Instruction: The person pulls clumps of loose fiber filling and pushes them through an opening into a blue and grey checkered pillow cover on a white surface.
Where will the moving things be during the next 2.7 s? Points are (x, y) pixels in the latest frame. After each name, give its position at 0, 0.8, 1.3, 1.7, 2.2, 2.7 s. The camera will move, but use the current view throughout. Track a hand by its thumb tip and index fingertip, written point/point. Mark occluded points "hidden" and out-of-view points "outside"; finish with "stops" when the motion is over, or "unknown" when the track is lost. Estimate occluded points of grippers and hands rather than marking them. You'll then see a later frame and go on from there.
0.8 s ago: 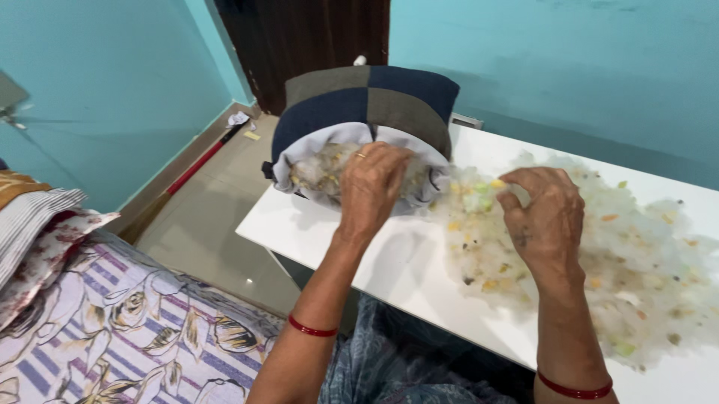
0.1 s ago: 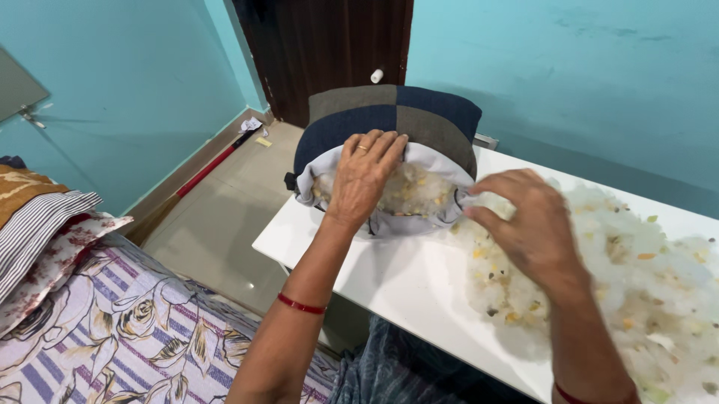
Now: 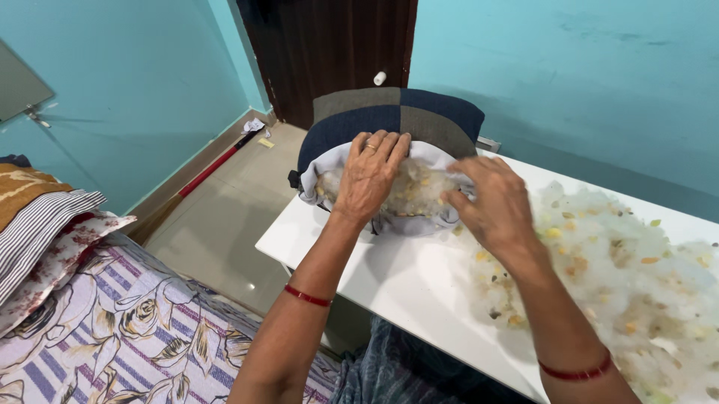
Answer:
blue and grey checkered pillow cover: (392, 150) (389, 150) (387, 161) (387, 170) stops
left hand: (390, 158)/(403, 134) (403, 156)/(399, 123) (370, 161)/(377, 147) (371, 146)/(372, 150) (362, 185)/(358, 155) (323, 210)/(307, 184)
right hand: (446, 194)/(451, 170) (438, 141)/(433, 144) (447, 144)/(434, 148) (416, 141)/(420, 136) (401, 160)/(400, 163) (405, 150)/(409, 155)

